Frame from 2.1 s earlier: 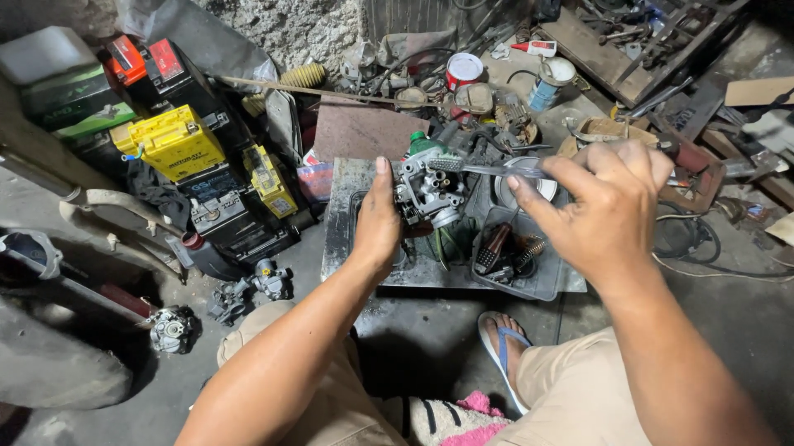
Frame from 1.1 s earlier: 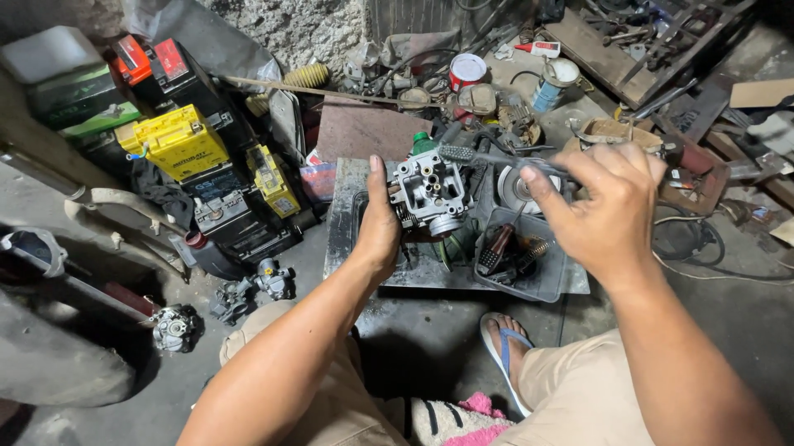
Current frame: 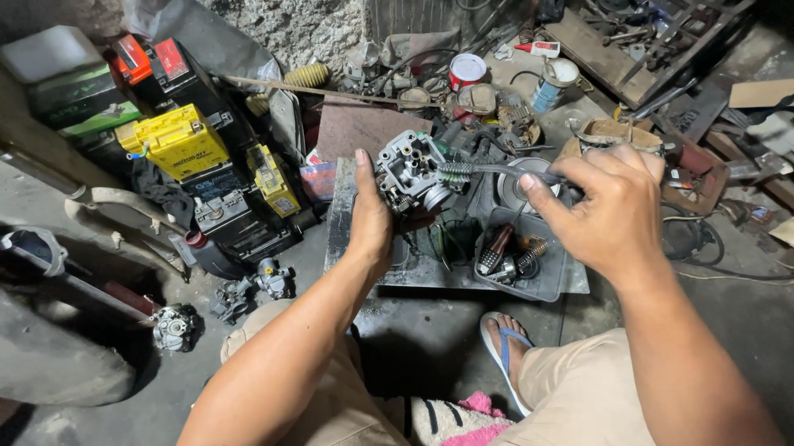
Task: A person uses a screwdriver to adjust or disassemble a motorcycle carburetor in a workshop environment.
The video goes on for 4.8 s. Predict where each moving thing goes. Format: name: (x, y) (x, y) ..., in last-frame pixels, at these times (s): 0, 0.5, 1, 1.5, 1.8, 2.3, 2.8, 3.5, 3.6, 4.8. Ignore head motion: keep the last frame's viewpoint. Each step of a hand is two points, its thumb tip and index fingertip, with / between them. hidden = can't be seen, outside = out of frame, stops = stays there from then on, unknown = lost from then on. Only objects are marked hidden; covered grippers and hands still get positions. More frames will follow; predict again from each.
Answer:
silver carburetor body: (413, 175) (424, 173) (426, 174) (429, 176) (416, 170) (419, 168) (418, 167) (428, 174) (428, 174) (411, 173)
grey and green toothbrush: (509, 171) (473, 189) (487, 170) (490, 168) (478, 188) (489, 183) (485, 192) (485, 170) (482, 178) (495, 163)
left hand: (358, 157)/(367, 160) (384, 152)/(377, 181) (374, 160)/(379, 178) (376, 167)/(377, 183) (368, 156)/(378, 164) (383, 153)/(380, 176) (399, 157)/(370, 167) (390, 153)/(407, 163) (390, 152)/(404, 167) (353, 155)/(416, 165)
right hand: (526, 183)/(550, 176) (498, 209)/(507, 200) (510, 196)/(522, 189) (516, 192)/(527, 187) (506, 208)/(522, 195) (515, 202)/(538, 203) (503, 207)/(523, 197) (508, 193)/(527, 193) (506, 198)/(528, 196) (521, 191)/(532, 191)

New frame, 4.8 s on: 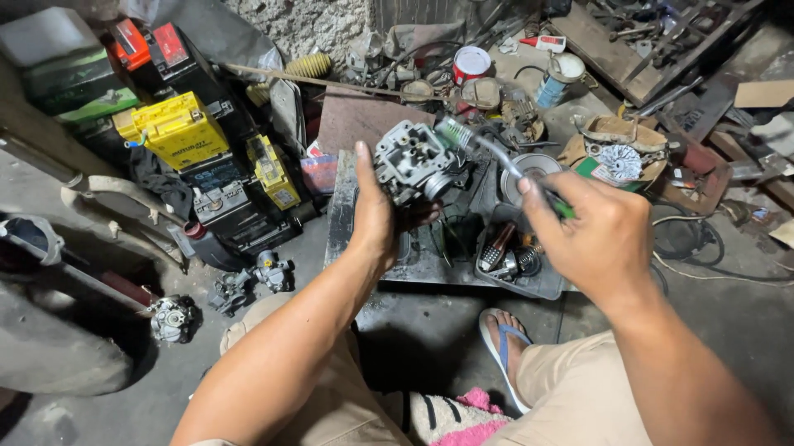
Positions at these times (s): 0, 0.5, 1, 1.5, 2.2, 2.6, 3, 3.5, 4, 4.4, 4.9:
silver carburetor body: (416, 166) (418, 167) (433, 167) (429, 160) (419, 151) (418, 152) (425, 156) (402, 151) (395, 148) (394, 149) (401, 149)
grey and green toothbrush: (502, 157) (483, 176) (506, 178) (510, 170) (492, 142) (496, 151) (491, 154) (495, 156) (492, 165) (476, 186) (480, 171)
left hand: (357, 146)/(420, 158) (363, 144)/(419, 154) (399, 146)/(388, 162) (387, 145)/(374, 165) (368, 115)/(417, 145) (363, 123)/(419, 156) (371, 116)/(419, 154) (349, 117)/(398, 143) (338, 117)/(394, 146) (342, 118)/(392, 143) (348, 126)/(400, 151)
right hand: (528, 187)/(539, 187) (509, 201)/(526, 207) (520, 189)/(539, 194) (536, 188)/(542, 193) (519, 169)/(513, 156) (520, 174)/(517, 161) (511, 177)/(503, 161) (516, 182)/(509, 163) (514, 186)/(515, 175) (499, 207)/(499, 194) (506, 204)/(504, 192)

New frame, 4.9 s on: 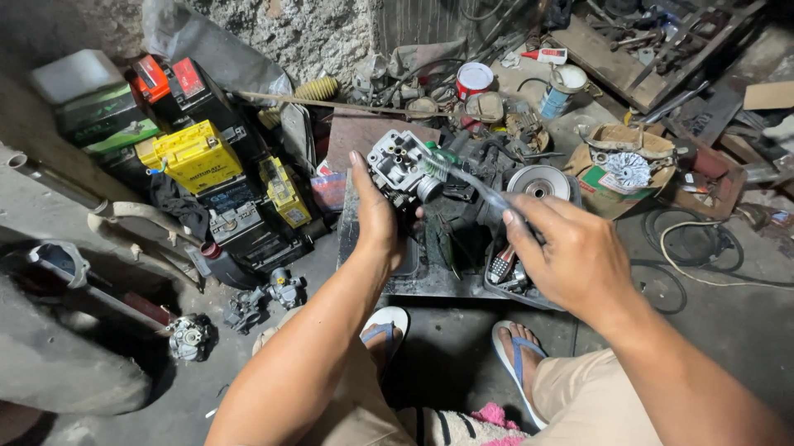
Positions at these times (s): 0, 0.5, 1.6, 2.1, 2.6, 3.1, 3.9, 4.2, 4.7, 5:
silver carburetor body: (404, 170) (411, 173) (418, 174) (420, 173) (421, 175) (419, 174) (417, 174) (424, 175) (426, 175) (431, 180)
grey and green toothbrush: (481, 188) (478, 196) (485, 197) (492, 203) (488, 198) (487, 205) (485, 200) (466, 214) (470, 214) (464, 205)
left hand: (353, 151)/(404, 171) (361, 148)/(412, 173) (369, 147)/(414, 173) (369, 155)/(410, 159) (369, 156)/(414, 161) (367, 155)/(418, 173) (368, 155)/(415, 163) (373, 157)/(417, 168) (375, 157)/(424, 169) (385, 165)/(394, 171)
right hand: (508, 219)/(506, 208) (500, 222)/(503, 211) (509, 223)/(515, 214) (519, 228)/(523, 208) (518, 222)/(522, 203) (516, 231)/(519, 209) (515, 224)/(518, 206) (496, 234)/(495, 215) (502, 238)/(504, 217) (497, 231)/(495, 208)

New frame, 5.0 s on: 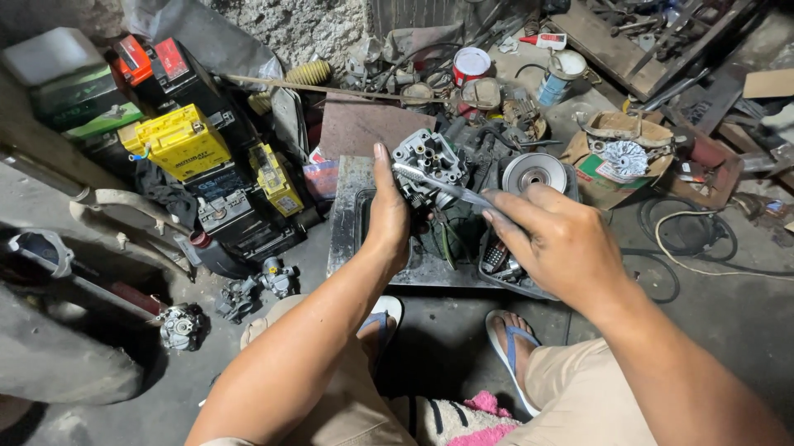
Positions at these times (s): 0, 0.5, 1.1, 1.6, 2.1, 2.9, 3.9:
silver carburetor body: (426, 166) (425, 164) (430, 168) (438, 177) (428, 168) (436, 170) (424, 170)
grey and green toothbrush: (459, 192) (460, 196) (468, 192) (478, 192) (475, 204) (496, 172) (491, 170)
left hand: (377, 150)/(387, 157) (372, 147)/(424, 160) (380, 150)/(406, 162) (391, 157)/(394, 155) (378, 152)/(379, 151) (391, 152)/(385, 164) (364, 147)/(403, 149)
right hand: (493, 219)/(492, 196) (496, 224)/(497, 203) (499, 221)/(500, 202) (509, 224)/(512, 208) (499, 230)/(504, 217) (520, 201)/(522, 188) (516, 199)/(519, 182)

